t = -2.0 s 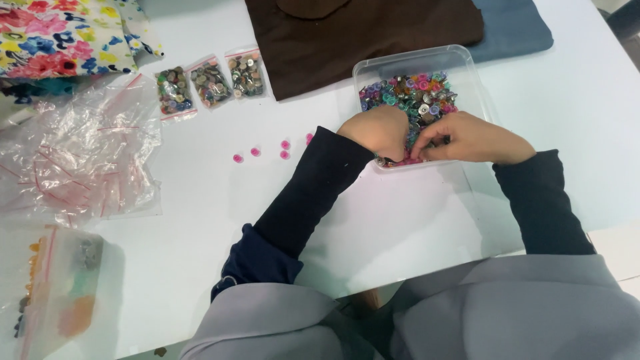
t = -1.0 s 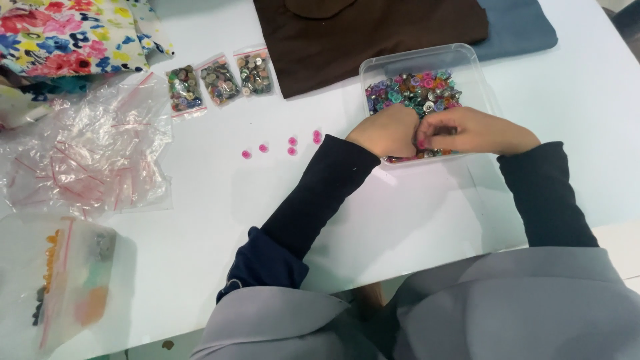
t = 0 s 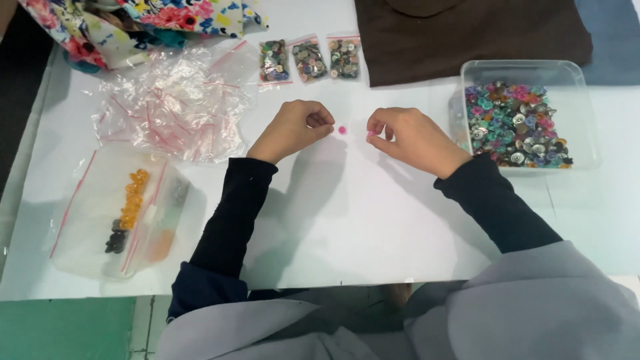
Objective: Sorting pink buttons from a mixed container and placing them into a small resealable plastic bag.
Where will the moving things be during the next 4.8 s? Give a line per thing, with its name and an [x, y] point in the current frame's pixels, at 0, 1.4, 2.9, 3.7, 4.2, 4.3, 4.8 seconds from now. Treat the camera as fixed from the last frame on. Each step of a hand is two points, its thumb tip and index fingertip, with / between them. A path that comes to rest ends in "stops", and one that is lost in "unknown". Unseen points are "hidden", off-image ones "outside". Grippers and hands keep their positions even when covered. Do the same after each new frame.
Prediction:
pink button: [331, 128] [323, 131] [325, 141] stops
pink button: [372, 131] [351, 137] stops
left hand: [331, 131]/[332, 124] [325, 140]/[329, 131] [455, 125]/[474, 115] [490, 148]/[488, 155] [481, 150]/[483, 155] [478, 154]/[482, 154] [511, 134]/[511, 128]
right hand: [374, 139]/[371, 132] [353, 143]/[350, 135] [489, 110]/[480, 113] [492, 167]/[489, 150] [506, 156]/[489, 151] [507, 155]/[493, 155] [520, 131]/[503, 126]

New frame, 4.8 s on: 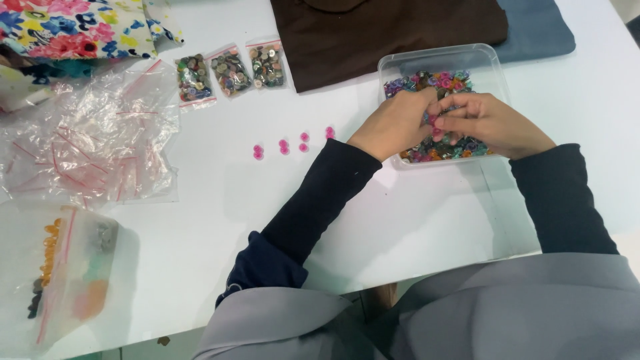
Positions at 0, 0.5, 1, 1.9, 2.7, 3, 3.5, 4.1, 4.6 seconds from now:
small clear resealable bag: hidden hidden hidden hidden hidden hidden [139, 165] [159, 151] [152, 123]
pink button: [432, 119] [418, 111] [348, 102] [195, 172] hidden hidden [191, 180] stops
pink button: [437, 130] [420, 117] [401, 102] [221, 163] hidden hidden [204, 173] stops
left hand: [431, 125]/[429, 119] [435, 120]/[427, 117] [360, 104]/[358, 95] [220, 168]/[217, 157] [219, 181]/[210, 171] [183, 188]/[175, 182] [170, 195]/[161, 185] [158, 168]/[152, 160] [144, 145]/[132, 154]
right hand: [437, 122]/[424, 118] [438, 118]/[423, 114] [400, 99]/[407, 110] [225, 167]/[226, 159] [205, 174]/[209, 157] [180, 186]/[176, 170] [168, 194]/[154, 171] [165, 173]/[141, 141] [164, 120]/[156, 109]

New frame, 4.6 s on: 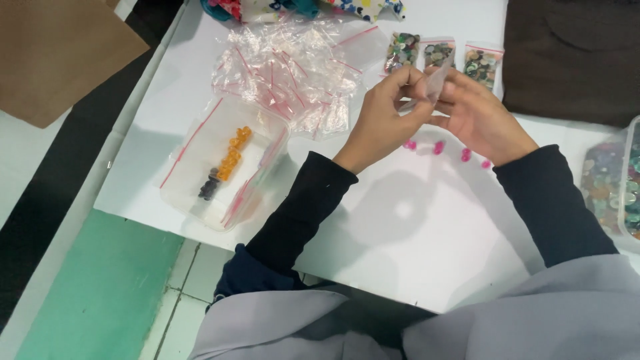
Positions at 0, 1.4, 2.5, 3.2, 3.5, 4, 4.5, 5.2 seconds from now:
small clear resealable bag: [434, 84] [414, 129] [411, 129] [385, 98] [390, 95] [415, 126] [403, 126] [421, 136]
pink button: [440, 145] [440, 145] [440, 145] [440, 145] [440, 145] [440, 145] [440, 145] [470, 110]
pink button: [437, 151] [437, 151] [437, 151] [437, 151] [437, 151] [437, 151] [437, 151] [466, 112]
pink button: [407, 145] [407, 145] hidden [404, 141] [410, 138] [423, 133] [403, 147] [413, 158]
left hand: [427, 101]/[415, 104] [426, 83]/[442, 111] [426, 102]/[437, 112] [384, 66]/[399, 69] [387, 74]/[406, 74] [423, 102]/[441, 101] [397, 85]/[421, 96] [419, 101]/[443, 115]
right hand: [439, 85]/[422, 71] [449, 119]/[443, 110] [433, 118]/[429, 116] [409, 144]/[400, 131] [418, 135]/[410, 129] [437, 108]/[429, 94] [446, 147]/[435, 134] [467, 118]/[469, 105]

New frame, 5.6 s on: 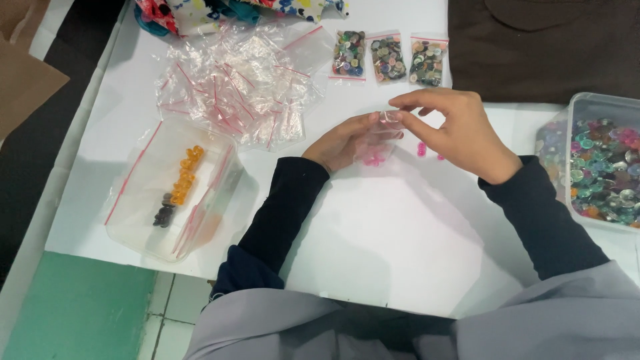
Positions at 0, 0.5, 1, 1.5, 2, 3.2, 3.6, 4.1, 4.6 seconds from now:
small clear resealable bag: [379, 139] [369, 124] [392, 142] [391, 128] [395, 134] [402, 143] [400, 139] [408, 130] [421, 126]
pink button: [445, 144] [445, 144] [445, 144] [445, 144] [459, 111] hidden hidden hidden hidden
pink button: [441, 157] [441, 157] [441, 157] [448, 137] [454, 117] hidden hidden hidden hidden
left hand: [378, 108]/[402, 114] [352, 88]/[383, 90] [395, 112]/[422, 121] [387, 91]/[414, 101] [395, 96]/[418, 105] [403, 115]/[428, 124] [393, 102]/[421, 114] [391, 100]/[411, 92] [416, 143]/[413, 140]
right hand: [400, 116]/[392, 102] [420, 152]/[413, 143] [421, 128]/[410, 115] [437, 152]/[437, 125] [445, 120]/[448, 116] [447, 115]/[447, 107] [440, 103]/[435, 90] [411, 135]/[412, 137] [423, 128]/[422, 131]

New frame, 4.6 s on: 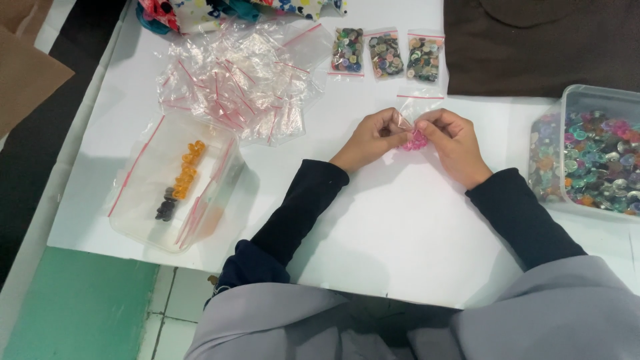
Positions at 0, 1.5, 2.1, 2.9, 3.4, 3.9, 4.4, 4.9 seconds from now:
small clear resealable bag: [416, 120] [420, 115] [427, 108] [430, 111] [429, 109] [424, 112] [425, 114] [421, 117]
left hand: [411, 136]/[409, 133] [405, 135]/[407, 130] [415, 139]/[413, 121] [415, 137]/[411, 125] [415, 137]/[411, 126] [416, 135]/[414, 130] stops
right hand: [418, 121]/[418, 125] [412, 134]/[413, 117] [423, 129]/[422, 113] [421, 133]/[426, 102] [421, 133]/[425, 111] [420, 133]/[421, 123] [431, 116]/[428, 123] [427, 121]/[426, 110]

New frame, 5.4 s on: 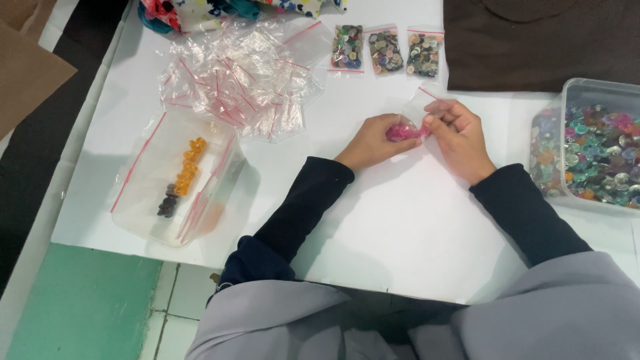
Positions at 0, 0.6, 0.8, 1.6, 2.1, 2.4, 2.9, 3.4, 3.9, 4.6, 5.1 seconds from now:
left hand: [421, 142]/[412, 132] [419, 142]/[410, 137] [417, 143]/[411, 135] [413, 124]/[412, 122] [411, 126]/[414, 125] [411, 125]/[407, 126] [411, 121]/[412, 119] [407, 119]/[401, 124] [412, 138]/[411, 122] [416, 138]/[409, 129] [415, 135]/[413, 129]
right hand: [427, 117]/[427, 107] [420, 129]/[421, 108] [415, 130]/[419, 110] [418, 121]/[421, 123] [416, 125]/[420, 123] [407, 139]/[412, 120] [408, 134]/[414, 118] [407, 134]/[415, 119] [411, 131]/[417, 121] [416, 123]/[413, 126] [420, 125]/[418, 121]

